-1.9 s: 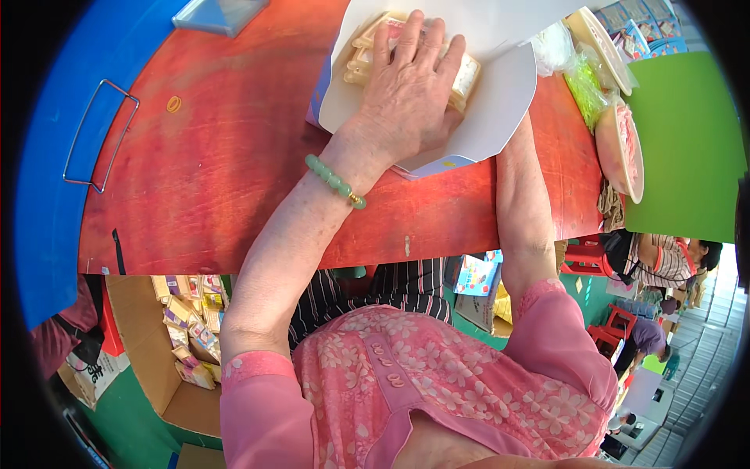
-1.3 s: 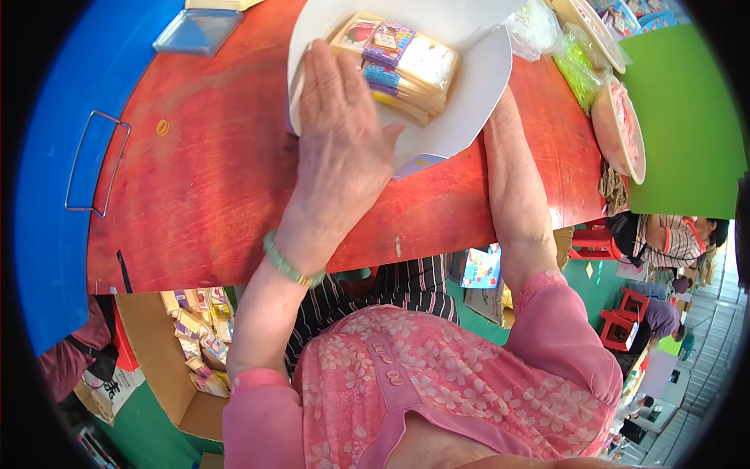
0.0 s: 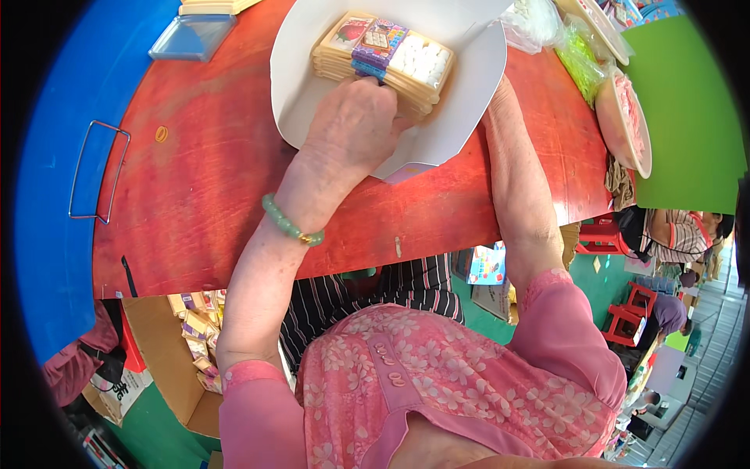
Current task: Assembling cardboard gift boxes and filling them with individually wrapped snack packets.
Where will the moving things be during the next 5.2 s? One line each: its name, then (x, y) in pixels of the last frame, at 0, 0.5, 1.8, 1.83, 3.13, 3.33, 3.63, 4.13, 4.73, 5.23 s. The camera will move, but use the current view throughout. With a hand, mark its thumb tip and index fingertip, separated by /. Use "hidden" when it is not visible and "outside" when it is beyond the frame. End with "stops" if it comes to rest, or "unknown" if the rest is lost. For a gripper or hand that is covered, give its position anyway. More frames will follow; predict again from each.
blue and white cardboard gift box: (391, 88) (390, 83) (370, 112) stops
stack of snack packets with mixed color bands: (382, 61) (381, 55) (344, 143) stops
stack of purple-banded snack packets: hidden hidden hidden hidden (196, 295) (199, 293) (201, 293) (192, 311) (207, 324) (220, 323)
left hand: (394, 111)/(384, 110) (388, 98)/(387, 103) (282, 305)/(279, 302) (257, 314)/(257, 312) (206, 307)/(184, 279) (203, 303)/(187, 274) (204, 309)/(189, 282) (177, 312)/(189, 283) (173, 328)/(185, 297) (176, 331)/(192, 299)
right hand: (436, 24)/(413, 26) (438, 21)/(414, 22) (567, 55)/(541, 42) (579, 66)/(550, 49) (272, 370)/(256, 347) (273, 369)/(259, 346) (270, 367)/(256, 345) (235, 337)/(235, 321) (191, 320)/(196, 300) (209, 317)/(213, 304)

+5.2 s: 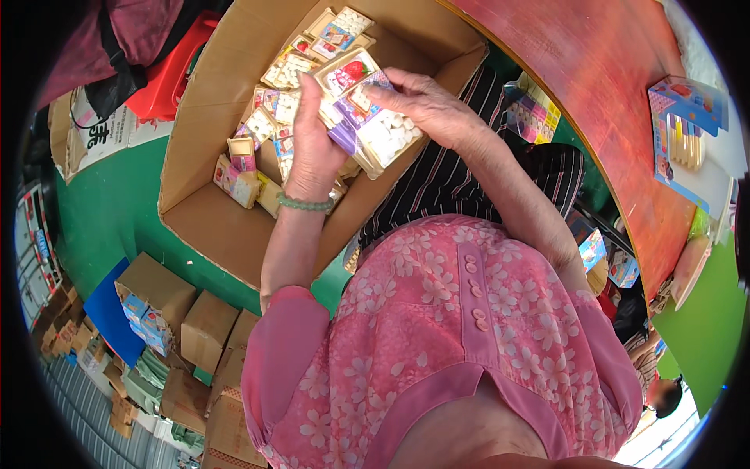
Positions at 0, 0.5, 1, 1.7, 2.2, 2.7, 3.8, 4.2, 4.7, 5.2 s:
stack of purple-banded snack packets: (363, 111) (397, 122) (417, 117) (417, 95) (411, 110) (429, 122) (471, 122) (491, 144) (491, 160) (492, 164)
left hand: (294, 76)/(347, 61) (315, 36)/(307, 41) (363, 53)/(347, 43) (352, 87)/(363, 77) (340, 104)/(347, 97) (262, 156)/(231, 171) (412, 128)/(410, 93) (468, 152)/(444, 92) (462, 174)/(464, 119) (488, 160)/(481, 130)
right hand: (367, 93)/(363, 88) (405, 116)/(396, 96) (431, 105)/(419, 94) (442, 84)/(414, 69) (424, 100)/(409, 87) (447, 109)/(420, 98) (511, 108)/(463, 86) (527, 141)/(489, 108) (513, 153)/(487, 135) (503, 163)/(509, 129)

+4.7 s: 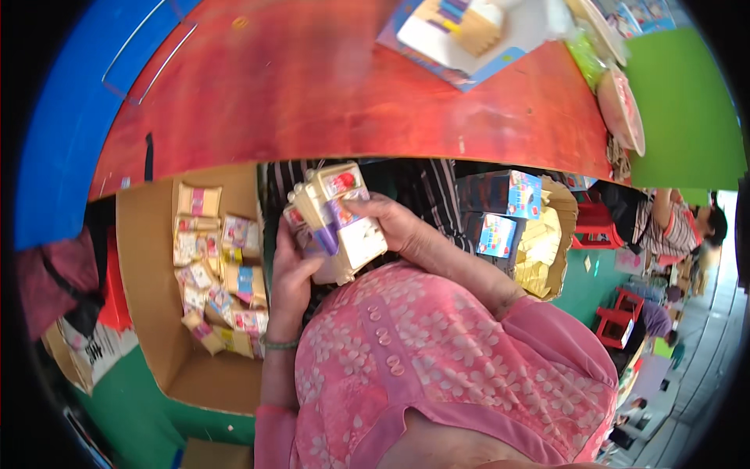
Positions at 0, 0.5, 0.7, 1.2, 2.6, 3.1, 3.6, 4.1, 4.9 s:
blue and white cardboard gift box: (463, 33) (463, 33) (463, 33) (463, 33) (463, 33) (463, 33) (421, 38) (481, 32) (492, 50)
stack of purple-banded snack packets: (337, 220) (345, 221) (341, 228) (328, 236) (330, 228) (441, 119) outside (500, 11) (484, 17)
left hand: (316, 254)/(297, 207) (334, 223)/(319, 201) (329, 224)/(321, 206) (325, 249)/(311, 223) (300, 207)/(277, 168) (332, 35)/outside (403, 7)/outside (455, 59)/(443, 25) (446, 65)/(435, 35)
right hand: (347, 201)/(326, 202) (344, 217)/(345, 178) (338, 228)/(345, 183) (338, 275)/(332, 195) (327, 260)/(323, 197) (469, 121)/(430, 65) outside (545, 3)/outside (507, 4)/(493, 9)

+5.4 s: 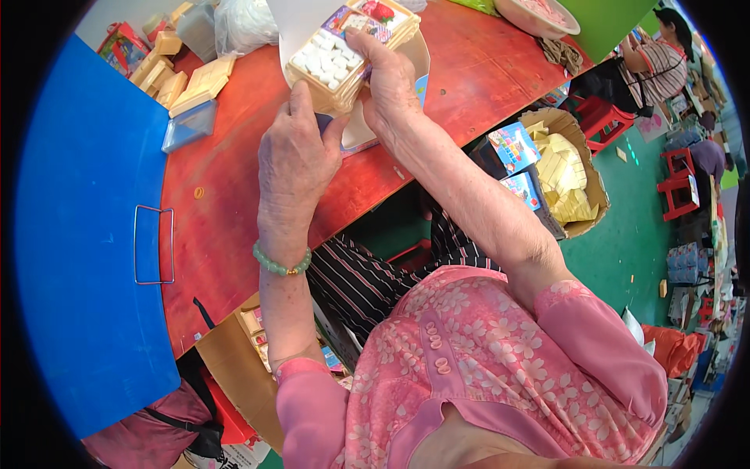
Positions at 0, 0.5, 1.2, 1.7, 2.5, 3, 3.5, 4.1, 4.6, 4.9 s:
blue and white cardboard gift box: (357, 80) (361, 90) (349, 96) (351, 97) (348, 111) (357, 109) (356, 110) (368, 115) stops
stack of purple-banded snack packets: (349, 49) (368, 35) (359, 66) (364, 74) (372, 99) (378, 93) (374, 95) (387, 95) (392, 103) (392, 100)
left hand: (341, 121)/(308, 92) (335, 118)/(303, 77) (323, 121)/(278, 77) (319, 116)/(279, 68) (320, 112)/(265, 57) (326, 106)/(274, 53) (324, 105)/(274, 53) (327, 106)/(289, 46) (328, 104)/(295, 39) (328, 104)/(297, 43)
right hand: (352, 32)/(353, 27) (352, 13)/(340, 6) (365, 68)/(336, 64) (366, 77)/(338, 80) (378, 104)/(360, 109) (383, 105)/(358, 100) (379, 102)/(348, 87) (359, 60)/(350, 61) (364, 83)/(352, 80) (368, 83)/(360, 83)

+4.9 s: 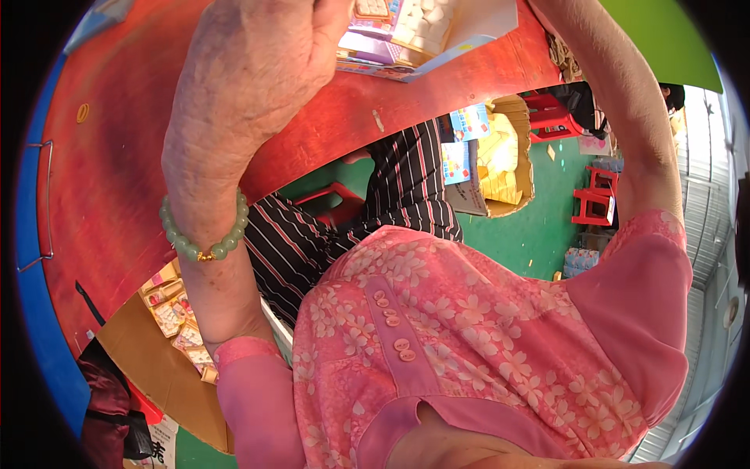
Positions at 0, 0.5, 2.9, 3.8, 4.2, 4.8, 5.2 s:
blue and white cardboard gift box: (420, 33) (417, 27) (414, 52) (407, 66) (401, 68) (387, 65) (416, 43)
stack of purple-banded snack packets: (393, 23) (390, 24) (392, 59) (371, 54) (358, 55) (364, 50) (333, 32)
left hand: outside outside (337, 13)/outside (350, 6)/outside (346, 12)/(309, 15) (361, 25)/(315, 21) (331, 57)/(318, 23)
right hand: outside outside (384, 35)/(381, 13) (394, 65)/(410, 46) (390, 63)/(406, 49) (388, 66)/(392, 58) (371, 67)/(368, 46)

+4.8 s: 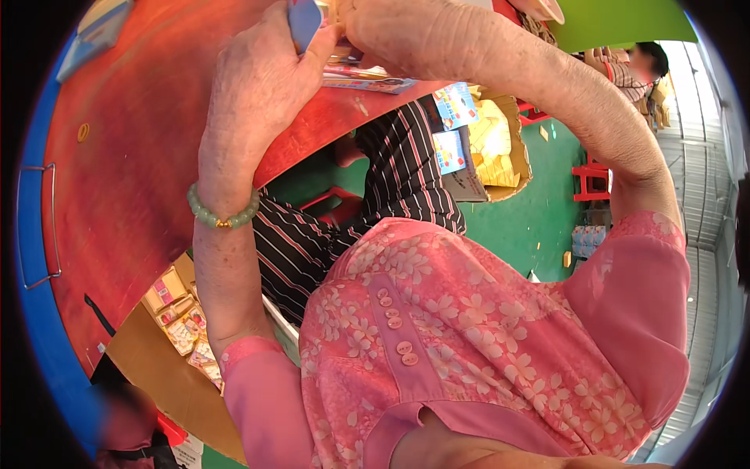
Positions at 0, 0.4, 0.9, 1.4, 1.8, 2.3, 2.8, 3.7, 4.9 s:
blue and white cardboard gift box: (357, 59) (369, 32) (373, 13) outside (379, 8) (345, 52) (378, 51) stops
stack of purple-banded snack packets: (342, 49) (312, 37) (321, 35) (336, 30) (392, 56) stops
snack packets with yellow and pink bands: hidden hidden hidden hidden hidden (256, 406) (270, 373) (268, 356) (229, 367)
left hand: (332, 25)/(290, 27) (309, 60)/(292, 29) (300, 58)/(298, 23) (315, 83)/(285, 31) (337, 90)/(304, 32) (322, 156)/(289, 138) (250, 353)/(242, 367) (262, 344)/(263, 355) (232, 374)/(205, 352)
right hand: (366, 62)/(370, 53) (352, 66)/(346, 45) (356, 48)/(360, 14) (366, 61)/(357, 5) (369, 13)/outside (362, 50)/(334, 35) (623, 72)/(598, 56) (317, 273)/(292, 255) (265, 384)/(203, 335)

